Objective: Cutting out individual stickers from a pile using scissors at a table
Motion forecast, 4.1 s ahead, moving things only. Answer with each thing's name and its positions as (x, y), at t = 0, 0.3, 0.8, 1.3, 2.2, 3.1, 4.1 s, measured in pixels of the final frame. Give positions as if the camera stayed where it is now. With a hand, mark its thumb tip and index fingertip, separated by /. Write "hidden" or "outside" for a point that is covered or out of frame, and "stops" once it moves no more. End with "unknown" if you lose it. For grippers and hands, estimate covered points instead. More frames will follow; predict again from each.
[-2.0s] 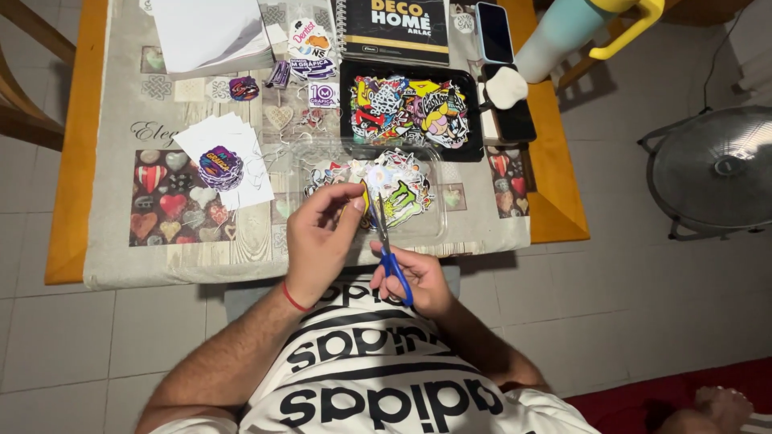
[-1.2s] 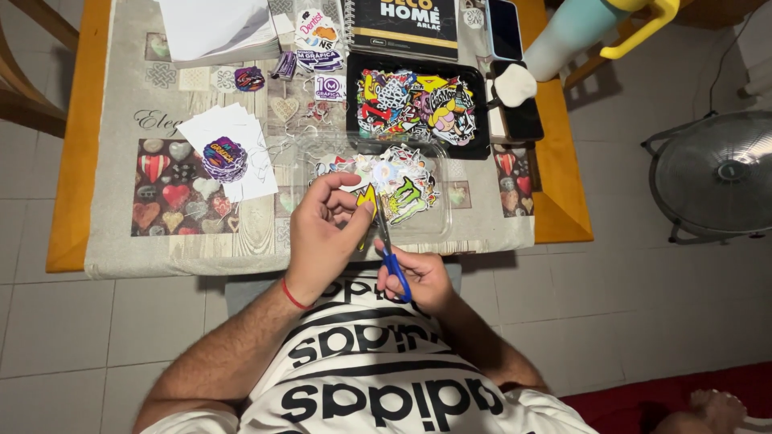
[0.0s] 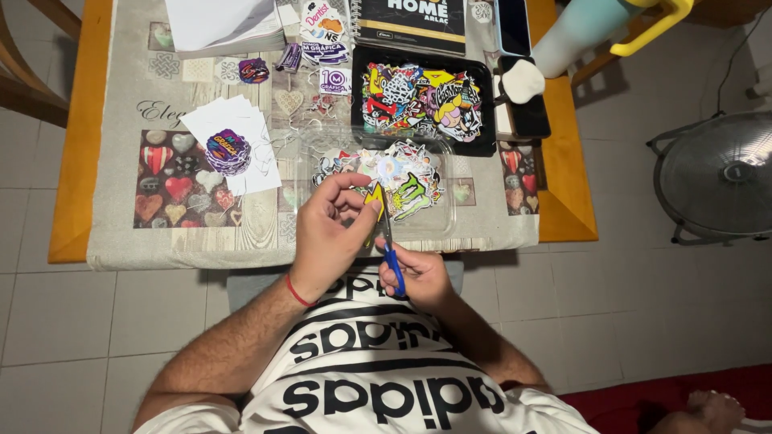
yellow number 46 sticker: (375, 201) (377, 203) (377, 202) (367, 193) (343, 206) (349, 213) (349, 214)
right hand: (381, 273)/(379, 241) (382, 273)/(380, 239) (380, 270)/(379, 241) (401, 254)/(378, 240) (383, 274)/(377, 238) (372, 271)/(371, 237) (372, 271)/(371, 238)

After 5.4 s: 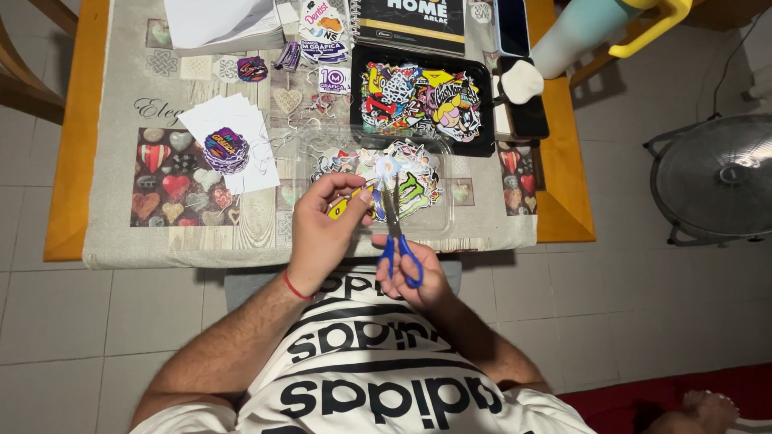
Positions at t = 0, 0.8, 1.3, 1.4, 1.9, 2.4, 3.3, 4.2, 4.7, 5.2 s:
blue-handled scissors: (394, 229) (420, 214) (421, 212) (424, 211) (424, 207) (394, 246) (389, 247) (391, 248) (393, 246) (398, 240)
yellow number 46 sticker: (340, 207) (376, 229) (374, 231) (376, 223) (375, 189) (359, 183) (365, 188) (368, 194) (365, 202) (362, 195)
left hand: (364, 193)/(360, 181) (383, 240)/(389, 197) (381, 248)/(390, 201) (384, 237)/(384, 195) (377, 198)/(376, 206) (359, 193)/(360, 199) (359, 194)/(358, 187) (362, 199)/(362, 191) (370, 204)/(367, 199) (385, 228)/(386, 230)
right hand: (402, 257)/(375, 241) (390, 246)/(400, 211) (390, 244)/(401, 210) (393, 239)/(406, 208) (392, 237)/(402, 203) (384, 280)/(380, 240) (381, 279)/(378, 244) (382, 281)/(378, 247) (387, 280)/(381, 246) (396, 266)/(381, 273)

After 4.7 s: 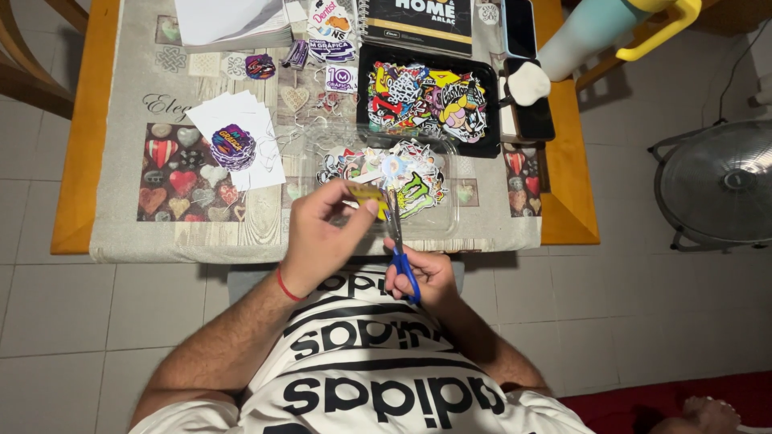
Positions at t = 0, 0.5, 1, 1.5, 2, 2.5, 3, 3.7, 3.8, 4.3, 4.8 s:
blue-handled scissors: (398, 245) (404, 239) (395, 245) (394, 245) (395, 246) (395, 246) (394, 246) (402, 232) (404, 230) (403, 232) (396, 247)
yellow number 46 sticker: (373, 199) (369, 192) (366, 186) (371, 187) (372, 189) (372, 190) (372, 189) (363, 186) (359, 182) (360, 174) (337, 145)
left hand: (377, 201)/(375, 196) (392, 225)/(393, 227) (362, 193)/(359, 193) (367, 192)/(364, 186) (368, 194)/(365, 189) (369, 195)/(366, 189) (369, 195)/(367, 188) (361, 191)/(363, 188) (360, 191)/(360, 188) (355, 185)/(357, 177) (393, 205)/(351, 148)
right hand: (392, 278)/(386, 244) (401, 264)/(385, 271) (388, 276)/(383, 242) (387, 275)/(383, 240) (387, 277)/(384, 242) (386, 276)/(384, 242) (386, 275)/(383, 243) (395, 262)/(386, 239) (393, 261)/(387, 235) (399, 261)/(383, 235) (405, 282)/(375, 252)

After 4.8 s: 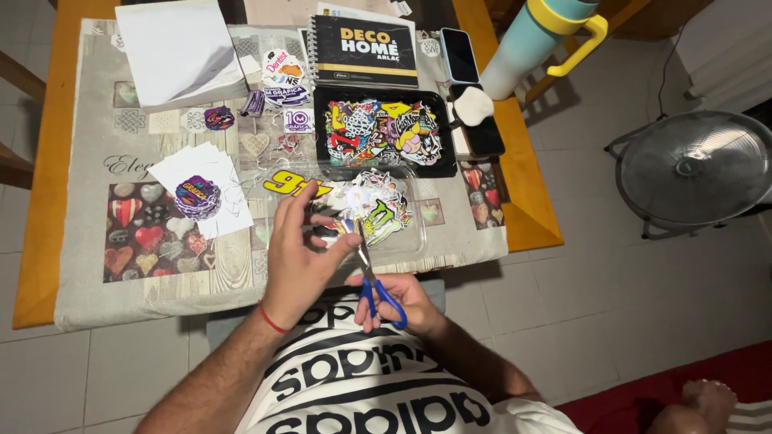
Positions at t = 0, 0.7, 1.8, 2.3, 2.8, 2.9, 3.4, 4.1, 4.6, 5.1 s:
blue-handled scissors: (368, 275) (367, 279) (377, 263) (378, 260) (373, 263) stops
yellow number 46 sticker: (297, 186) (301, 188) (294, 195) (303, 195) (311, 194) (310, 194) (315, 197) (317, 197) (320, 201) (323, 193)
left hand: (357, 235)/(311, 187) (351, 233)/(315, 188) (318, 219)/(308, 206) (324, 222)/(314, 209) (324, 220)/(321, 207) (327, 220)/(323, 208) (329, 223)/(321, 209) (327, 223)/(322, 209) (328, 224)/(323, 209) (332, 221)/(338, 209)
right hand: (380, 308)/(350, 282) (385, 318)/(349, 288) (371, 296)/(359, 270) (373, 289)/(360, 264) (366, 294)/(357, 264) (365, 296)/(356, 266) stops

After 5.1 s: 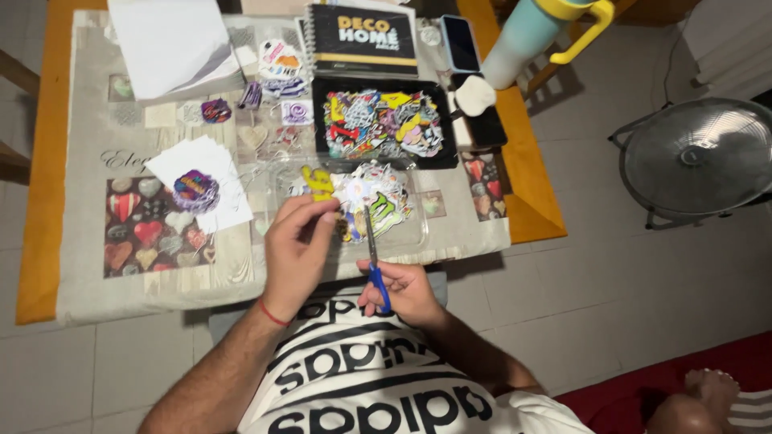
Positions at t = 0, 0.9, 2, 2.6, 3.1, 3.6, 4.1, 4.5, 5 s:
blue-handled scissors: (373, 260) (374, 261) (422, 204) (428, 202) (427, 200) stops
yellow number 46 sticker: (321, 187) (352, 201) (392, 222) (401, 220) (397, 224) (396, 226) stops
left hand: (330, 215)/(336, 202) (362, 224)/(363, 217) (359, 241)/(364, 238) (344, 221)/(336, 224) (344, 225)/(340, 226) (341, 220)/(326, 231) (343, 219)/(336, 222) (341, 224)/(341, 222) (350, 224)/(335, 230)
right hand: (366, 294)/(359, 263) (362, 289)/(363, 258) (393, 226)/(410, 195) (398, 223)/(415, 194) (394, 225)/(413, 195) stops

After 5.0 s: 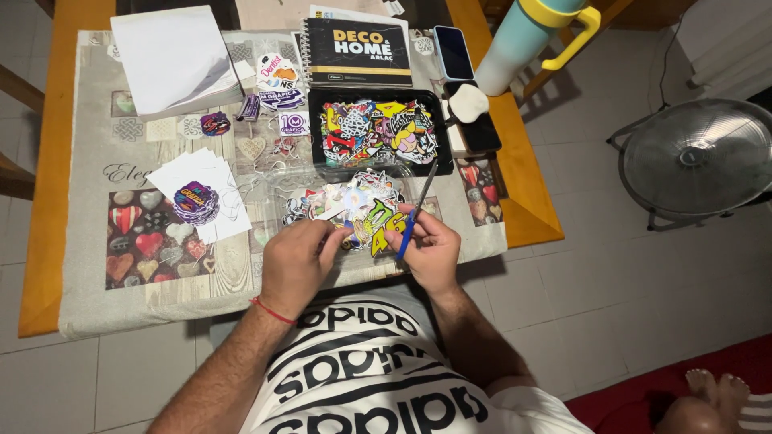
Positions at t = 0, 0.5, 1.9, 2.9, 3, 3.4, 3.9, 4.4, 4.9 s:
blue-handled scissors: (417, 207) (417, 207) (367, 265) (368, 266) (368, 266) (367, 266) (369, 266) (367, 268) (405, 237)
yellow number 46 sticker: (388, 233) (389, 230) (324, 201) (334, 202) (335, 202) (337, 204) (337, 202) (335, 204) (350, 216)
left hand: (347, 231)/(333, 237) (333, 223)/(342, 219) (334, 217)/(326, 208) (343, 221)/(333, 207) (344, 221)/(333, 206) (343, 224)/(332, 209) (344, 223)/(335, 208) (343, 225)/(335, 208) (348, 229)/(344, 206)
right hand: (388, 233)/(403, 203) (388, 231)/(403, 202) (360, 301)/(352, 261) (362, 301)/(356, 264) (362, 300)/(356, 265) (363, 301)/(355, 267) (361, 300)/(355, 267) (360, 305)/(353, 269) (381, 270)/(387, 229)

